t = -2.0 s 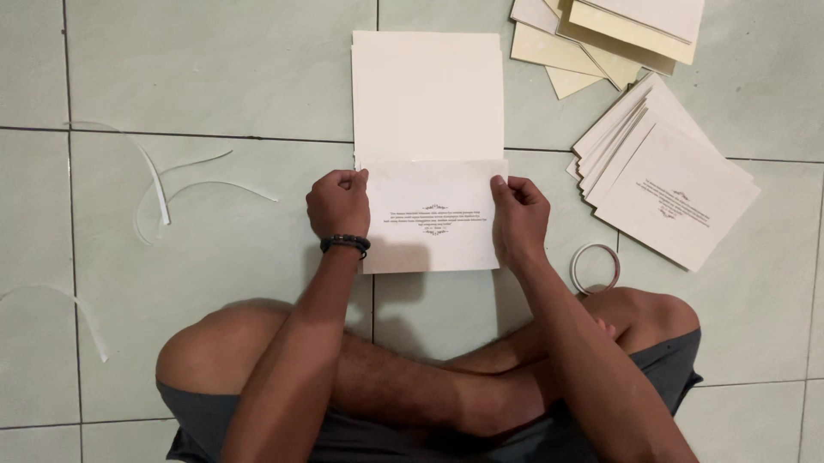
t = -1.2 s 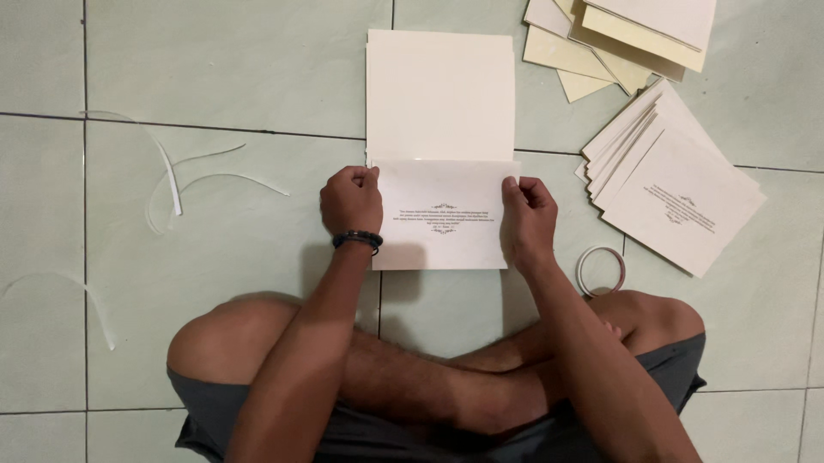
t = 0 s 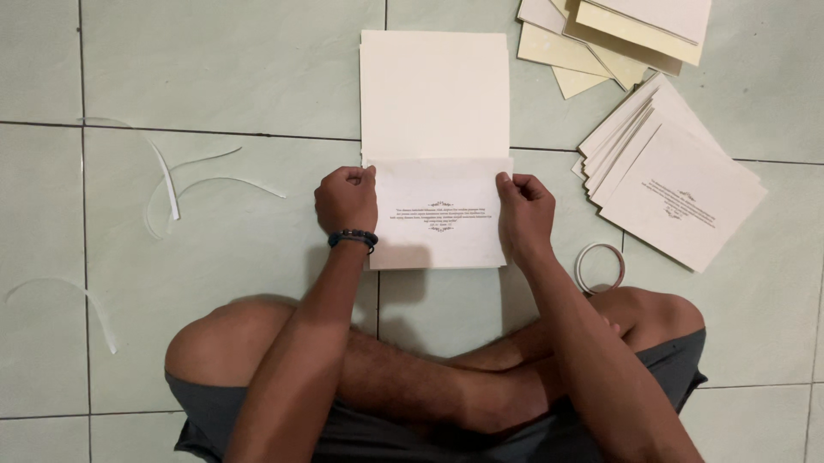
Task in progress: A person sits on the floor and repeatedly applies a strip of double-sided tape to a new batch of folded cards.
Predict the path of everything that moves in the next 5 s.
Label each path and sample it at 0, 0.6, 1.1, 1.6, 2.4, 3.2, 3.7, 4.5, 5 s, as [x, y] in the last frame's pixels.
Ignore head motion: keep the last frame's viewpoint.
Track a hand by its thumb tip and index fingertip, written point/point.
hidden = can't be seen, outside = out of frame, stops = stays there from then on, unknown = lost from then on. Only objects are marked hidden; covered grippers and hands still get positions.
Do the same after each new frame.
cream folding card with gold emblem: [435, 148] [435, 148] [435, 148] [435, 148] [435, 148] [435, 148] [434, 150] [433, 154] [436, 200]
left hand: [366, 172]/[365, 176] [368, 173]/[365, 177] [366, 174]/[364, 176] [367, 172]/[365, 176] [430, 207]/[435, 168] [403, 198]/[399, 164] [437, 214]/[398, 160] [402, 221]/[412, 197] [424, 273]/[425, 243]
right hand: [499, 174]/[498, 181] [501, 177]/[499, 184] [501, 179]/[498, 185] [500, 182]/[500, 187] [440, 214]/[427, 180] [486, 201]/[487, 169] [467, 80]/[481, 25] [498, 88]/[466, 72] [436, 217]/[430, 180]

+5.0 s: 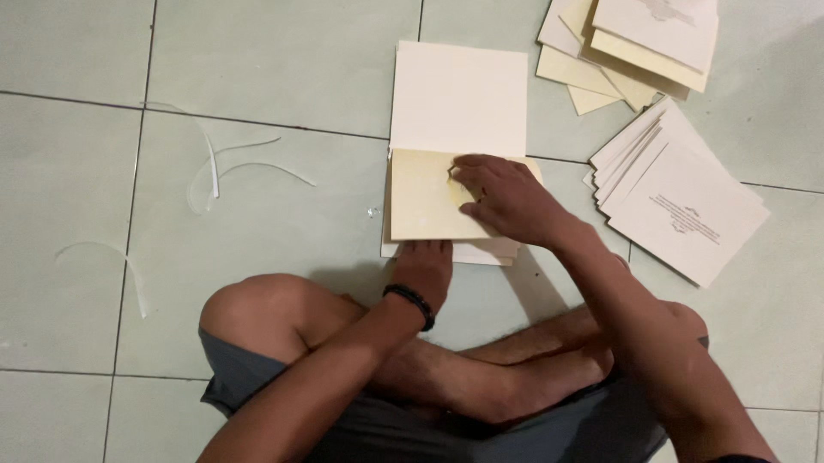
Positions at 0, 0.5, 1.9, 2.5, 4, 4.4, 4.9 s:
cream folding card with gold emblem: [458, 195] [454, 202] [452, 207] [454, 207] [453, 211] [456, 216] [468, 213]
left hand: [440, 268]/[443, 240] [462, 301]/[463, 291] [452, 190]/[444, 157] [451, 199]/[442, 159] [445, 165]/[442, 171] [454, 169]/[453, 172] [425, 161]/[426, 165]
right hand: [459, 206]/[456, 173] [434, 228]/[444, 170] [460, 214]/[445, 175] [448, 200]/[454, 165] [499, 171]/[499, 167] [480, 172]/[478, 170] [489, 173]/[497, 174]

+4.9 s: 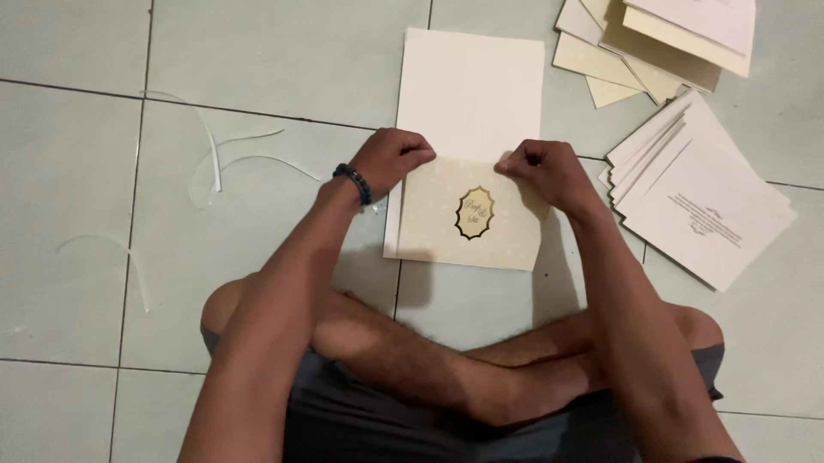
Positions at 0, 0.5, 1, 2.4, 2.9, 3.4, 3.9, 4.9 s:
cream folding card with gold emblem: [474, 212] [469, 212] [454, 206] [455, 194] [455, 194] [467, 182] [462, 183] [495, 134]
left hand: [430, 157]/[431, 162] [424, 154]/[429, 155] [409, 147]/[415, 145] [442, 256]/[433, 201] [429, 275]/[434, 207] [443, 228]/[447, 191] [431, 283]/[433, 215] [436, 137]/[462, 103]
right hand: [497, 170]/[505, 171] [524, 170]/[530, 169] [543, 150]/[544, 130] [433, 260]/[434, 210] [477, 298]/[461, 233] [473, 257]/[473, 203] [477, 284]/[475, 220] [564, 162]/[611, 149]

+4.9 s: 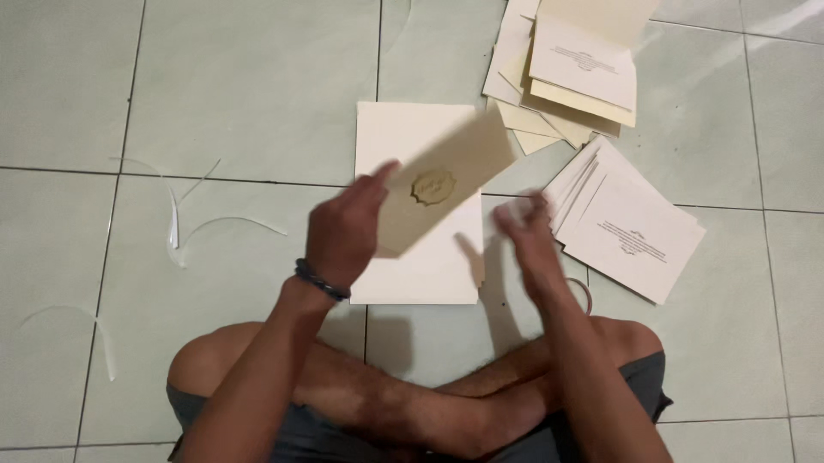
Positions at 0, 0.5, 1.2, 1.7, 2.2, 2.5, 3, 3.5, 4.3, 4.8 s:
cream folding card with gold emblem: [433, 186] [536, 120] [600, 74] stops
cream folding card with gold emblem: [422, 252] [422, 252] [422, 252] [422, 252] [403, 203] [403, 202] [397, 202] [397, 212] [402, 253] [405, 260]
left hand: [381, 193]/[399, 165] [360, 216]/[355, 192] [372, 234]/[370, 219] [365, 245]/[343, 219] [412, 270]/[402, 228] [413, 269]/[402, 228] [411, 269]/[401, 227] [413, 268]/[402, 228] [422, 326]/[411, 306] [395, 246]/[390, 209]
right hand: [494, 205]/[536, 192] [545, 171]/[549, 182] [519, 193]/[521, 174] [485, 226]/[488, 205] [431, 187]/[451, 121] [445, 170]/[453, 117] [455, 111]/[449, 107] [438, 151]/[449, 153] [411, 276]/[407, 214] [406, 299]/[403, 228]

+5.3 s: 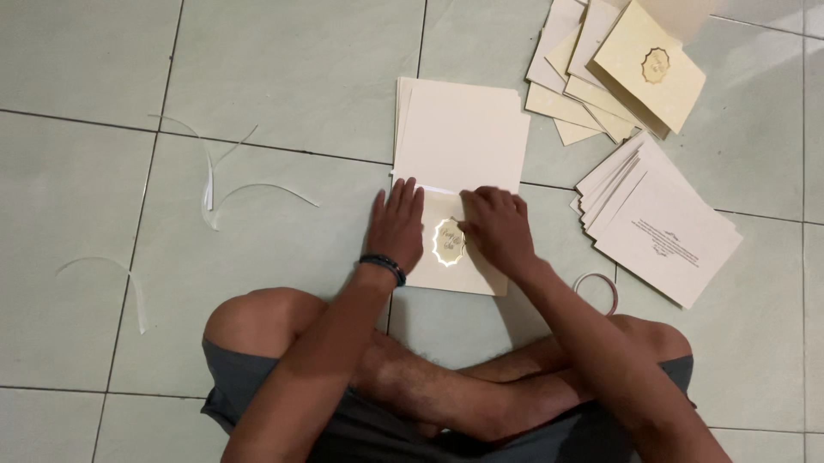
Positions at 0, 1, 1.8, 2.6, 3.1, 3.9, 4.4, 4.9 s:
cream folding card with gold emblem: [448, 240] [436, 228] [452, 231] [450, 227] [450, 226] [447, 227] [451, 217] [455, 184]
left hand: [419, 225]/[420, 189] [394, 170]/[391, 168] [399, 180]/[398, 183] [454, 227]/[443, 185] [447, 224]/[436, 183] [346, 162]/[350, 143] [362, 163]/[364, 148] [394, 195]/[390, 169]
right hand: [461, 224]/[465, 194] [494, 191]/[499, 195] [509, 185]/[510, 192] [498, 185]/[512, 156] [486, 228]/[488, 191] [463, 280]/[453, 237] [472, 255]/[487, 241] [494, 118]/[490, 110]

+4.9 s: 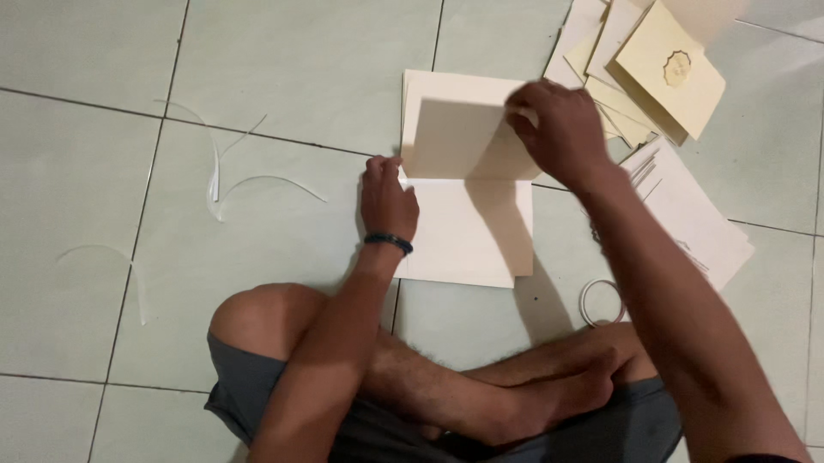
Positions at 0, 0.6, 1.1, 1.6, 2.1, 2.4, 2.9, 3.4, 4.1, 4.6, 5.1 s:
left hand: [405, 190]/[402, 163] [419, 204]/[410, 178] [408, 191]/[403, 166] [396, 184]/[398, 179] [437, 202]/[443, 182] [461, 229]/[450, 185] stops
right hand: [514, 115]/[511, 107] [452, 216]/[473, 170] [446, 221]/[471, 164] [445, 219]/[467, 170] [468, 203]/[475, 167] [525, 203]/[524, 192] [520, 199]/[524, 192] [522, 200]/[523, 195] [521, 203]/[524, 200] [521, 199]/[522, 195] [518, 197]/[521, 195]

